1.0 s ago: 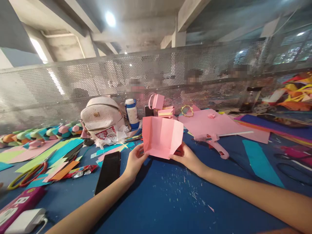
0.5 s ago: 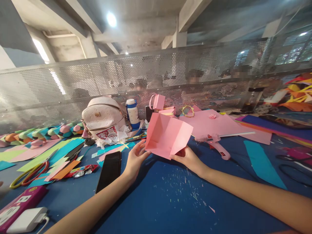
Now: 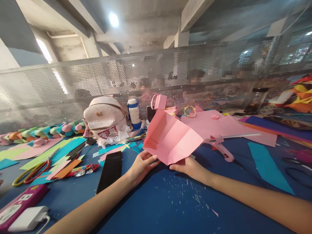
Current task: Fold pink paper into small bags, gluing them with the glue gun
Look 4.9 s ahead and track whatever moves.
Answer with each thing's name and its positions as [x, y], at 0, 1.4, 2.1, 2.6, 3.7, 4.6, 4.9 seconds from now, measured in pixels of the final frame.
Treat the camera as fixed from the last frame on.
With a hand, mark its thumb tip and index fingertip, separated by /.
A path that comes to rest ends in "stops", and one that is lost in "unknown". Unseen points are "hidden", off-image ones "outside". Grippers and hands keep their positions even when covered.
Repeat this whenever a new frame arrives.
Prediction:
folded pink paper sheet: [171, 138] [169, 138] [164, 135] [164, 136] [173, 169] [176, 171] [176, 173]
left hand: [157, 157]/[159, 150] [154, 152]/[156, 146] [151, 149]/[152, 143] [147, 147]/[149, 143] [151, 146]/[155, 136] [156, 163]/[156, 163] [156, 164]/[155, 164]
right hand: [169, 166]/[164, 153] [171, 162]/[168, 157] [171, 167]/[168, 172] [180, 198]/[165, 202] unknown

